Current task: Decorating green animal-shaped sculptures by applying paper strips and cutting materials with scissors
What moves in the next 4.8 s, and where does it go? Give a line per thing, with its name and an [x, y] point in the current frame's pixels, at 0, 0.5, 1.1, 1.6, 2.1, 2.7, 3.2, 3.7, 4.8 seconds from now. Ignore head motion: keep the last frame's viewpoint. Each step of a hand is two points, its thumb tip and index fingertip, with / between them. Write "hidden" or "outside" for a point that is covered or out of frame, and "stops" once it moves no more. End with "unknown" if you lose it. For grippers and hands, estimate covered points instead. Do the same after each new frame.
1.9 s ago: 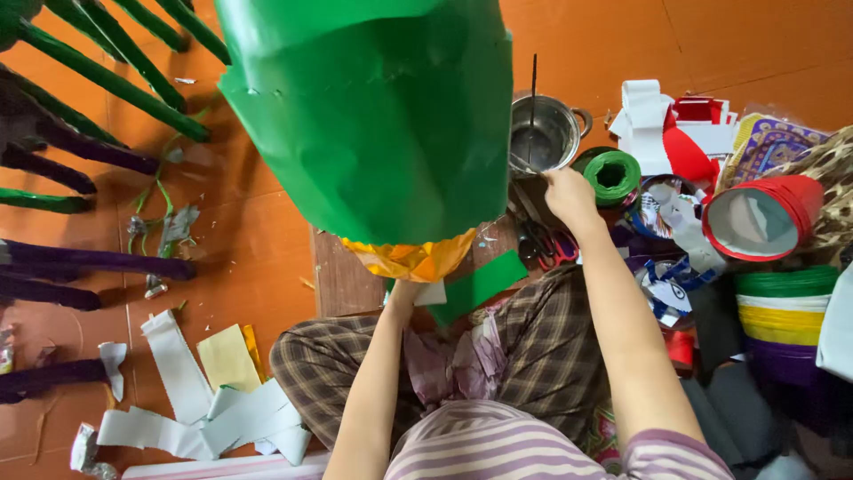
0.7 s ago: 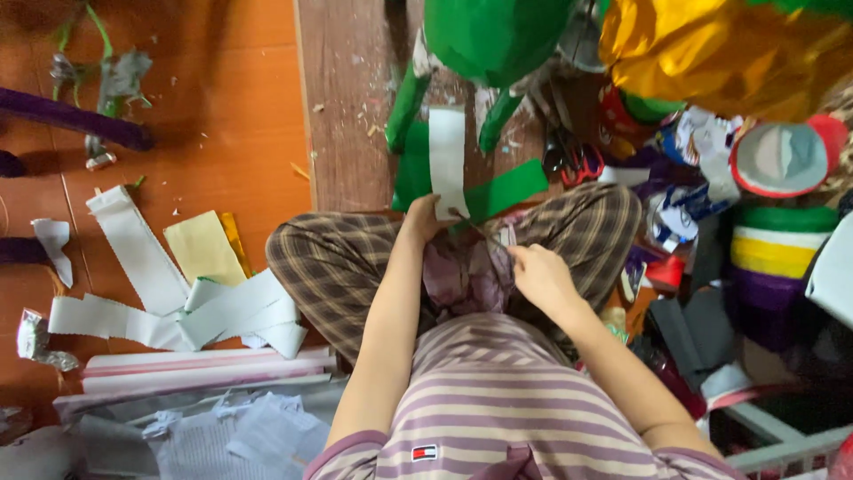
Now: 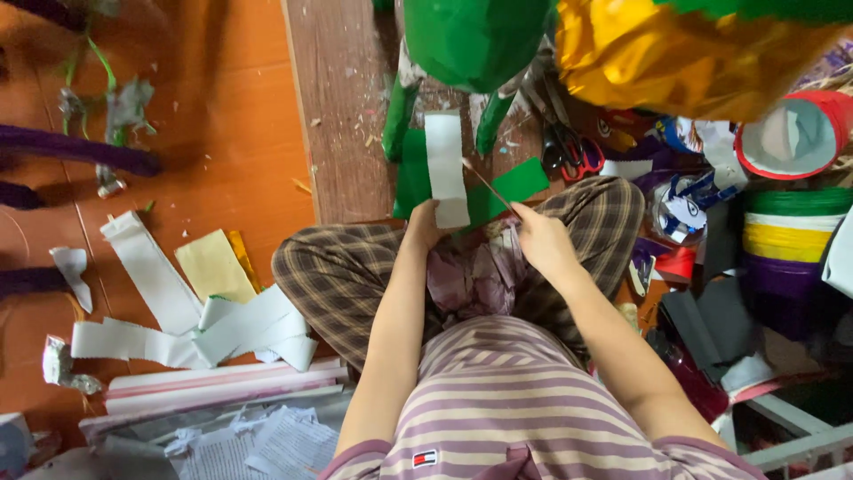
green paper strip with white back: [446, 169] [447, 173] [446, 165] [466, 164] [507, 171] outside outside outside outside
thin glue brush: [490, 188] [484, 153] [622, 97] outside stops
left hand: [435, 199]/[442, 202] [458, 200]/[441, 204] [432, 177]/[443, 174] [432, 174]/[462, 168] [394, 228]/[406, 211] outside outside outside outside
right hand: [525, 231]/[512, 207] [490, 185]/[477, 165] [585, 146]/[585, 125] [485, 164]/[486, 163] [654, 129]/[640, 134] outside outside outside outside

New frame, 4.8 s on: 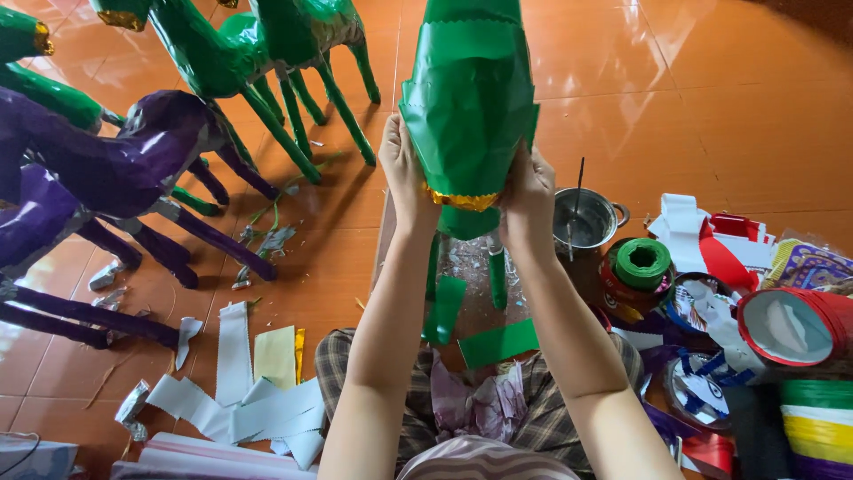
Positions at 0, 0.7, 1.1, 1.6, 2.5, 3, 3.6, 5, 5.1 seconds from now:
green paper horse sculpture: [469, 140] [469, 140] [469, 140] [476, 134] [478, 128] [477, 128] [492, 170] stops
green paper strip with white back: [468, 149] [468, 150] [476, 152] [475, 166] [473, 147] [471, 156] [486, 159] stops
left hand: [405, 110]/[429, 132] [435, 128]/[442, 122] [391, 155]/[400, 118] [404, 155]/[412, 123] [458, 168]/[404, 123] [449, 177]/[399, 133] [391, 163]/[411, 124] [398, 208]/[400, 195] [429, 257]/[433, 259]
right hand: [524, 146]/[503, 152] [509, 143]/[513, 145] [558, 164]/[565, 124] [531, 167]/[550, 125] [487, 173]/[546, 127] [508, 170]/[553, 121] [573, 157]/[577, 108] [571, 254]/[549, 242] [566, 301]/[547, 297]

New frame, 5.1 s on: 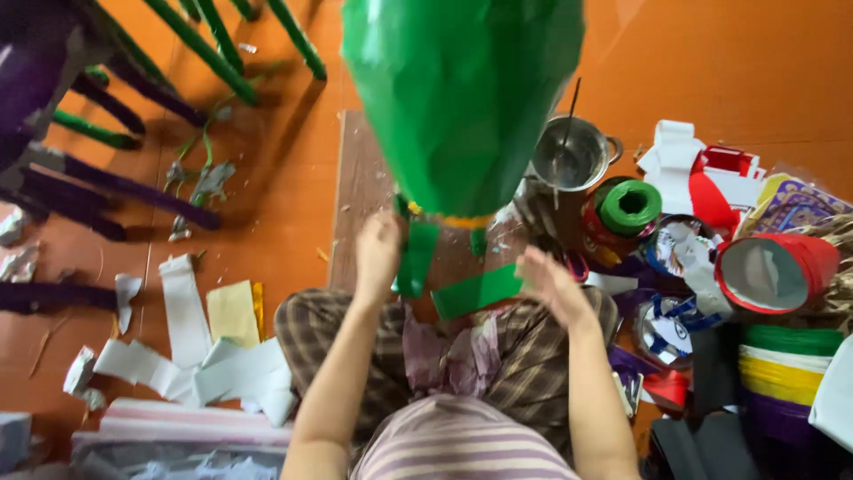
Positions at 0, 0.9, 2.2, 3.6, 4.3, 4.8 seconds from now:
green paper horse sculpture: [460, 113] [372, 71] [452, 132] [462, 104] stops
piece of printed white paper: hidden hidden outside [435, 377] [467, 358] [461, 369]
left hand: [394, 219]/[399, 218] [346, 136]/[355, 145] outside outside [217, 421]/[176, 415] [277, 390]/[270, 391]
right hand: [548, 255]/[527, 248] [521, 257]/[519, 236] [471, 198]/[467, 212] [399, 373]/[381, 351] [413, 347]/[405, 352] [413, 362]/[404, 358]

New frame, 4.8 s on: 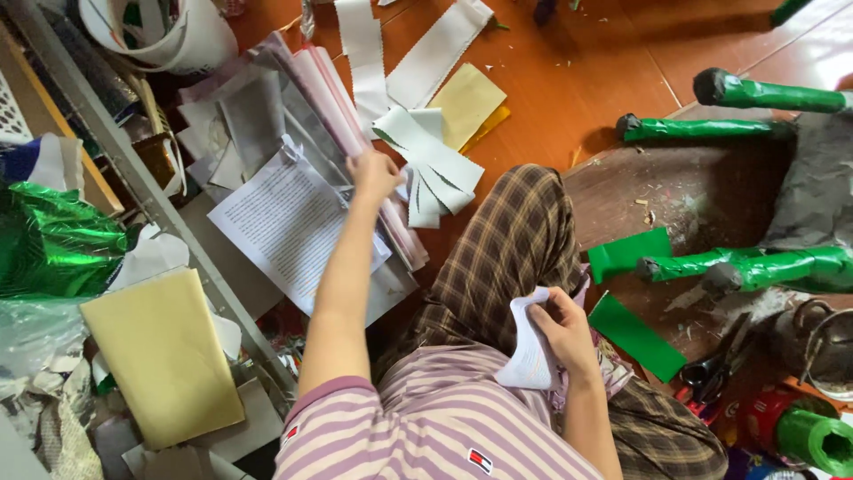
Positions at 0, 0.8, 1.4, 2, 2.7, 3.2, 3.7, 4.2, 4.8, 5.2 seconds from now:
green paper horse sculpture: [816, 187] [816, 187] [816, 187] [816, 187] [816, 187] [816, 187] [816, 187] outside [811, 162] [645, 194]
piece of printed white paper: [528, 344] [512, 311] [538, 316] [542, 304] [527, 249] [544, 283] [556, 263] [578, 261] [573, 246] [566, 234]
left hand: [404, 180]/[399, 175] [552, 296]/[563, 274] [599, 301]/[621, 302] [645, 334]/[644, 329] [604, 254]/[612, 252] [567, 349]/[593, 315] [561, 273]/[570, 272] [580, 278]/[577, 268] [575, 262]/[596, 231] [567, 250]/[596, 236]
right hand: [532, 315]/[531, 305] [572, 290]/[571, 285] [598, 293]/[586, 279] [648, 328]/[656, 312] [548, 327]/[601, 285] [539, 281]/[546, 264] [642, 318]/[647, 299] [749, 306]/[839, 303] outside [726, 440]/[759, 406]

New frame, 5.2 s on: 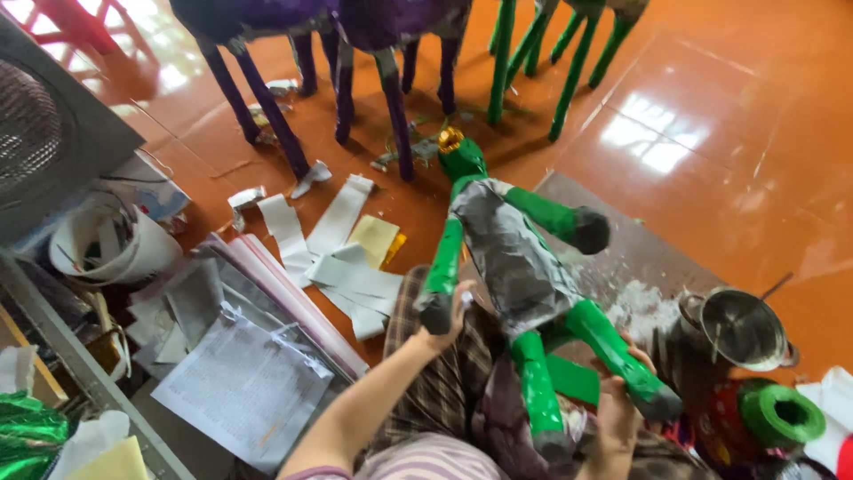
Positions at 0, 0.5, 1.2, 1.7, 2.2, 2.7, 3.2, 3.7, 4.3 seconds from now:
green paper horse sculpture: [513, 253] [477, 240] [482, 243] [483, 239] [482, 238] [480, 232] [473, 229] [497, 242] [560, 312]
piece of printed white paper: [465, 299] [505, 294] [527, 297] [525, 309] hidden hidden hidden hidden hidden
left hand: [462, 303]/[473, 282] [504, 313]/[507, 288] [518, 316]/[536, 295] [519, 326]/[516, 322] [525, 299]/[524, 302] [521, 307]/[551, 263] [514, 306]/[543, 263] [461, 240]/[468, 213] [419, 227]/[422, 218]
right hand: [620, 385]/[632, 352] [574, 372]/[595, 342] [581, 359]/[598, 331] [587, 360]/[604, 332] [593, 357]/[608, 331] [590, 355]/[606, 329] [584, 362]/[600, 332] [604, 366]/[619, 336] [749, 401]/[737, 363]

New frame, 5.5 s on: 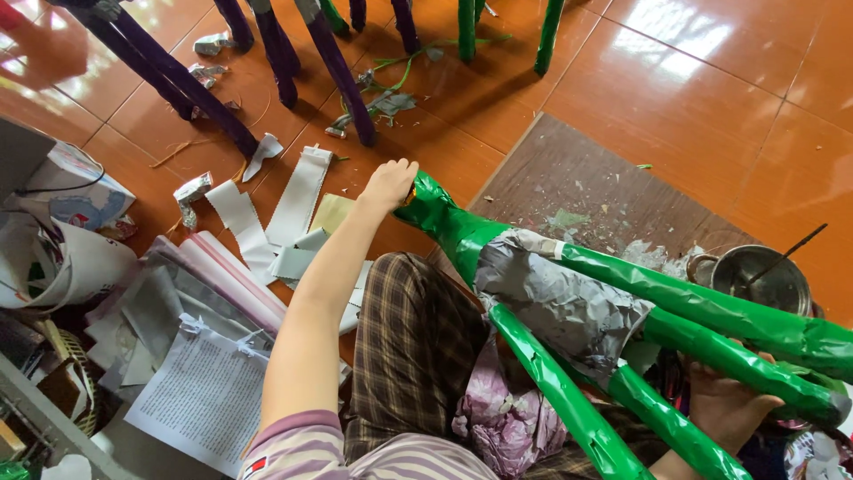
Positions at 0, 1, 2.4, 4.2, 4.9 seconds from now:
green paper horse sculpture: [560, 300] [561, 295] [551, 300] [558, 297] [556, 281]
left hand: [408, 179]/[409, 170] [408, 191]/[393, 175] [393, 184]/[396, 157] [395, 210]/[392, 159] [464, 278]/[494, 244]
right hand: [779, 402]/[764, 360] [775, 396]/[762, 350] [775, 394]/[751, 348] [774, 393]/[750, 360] [753, 338]/[738, 322]

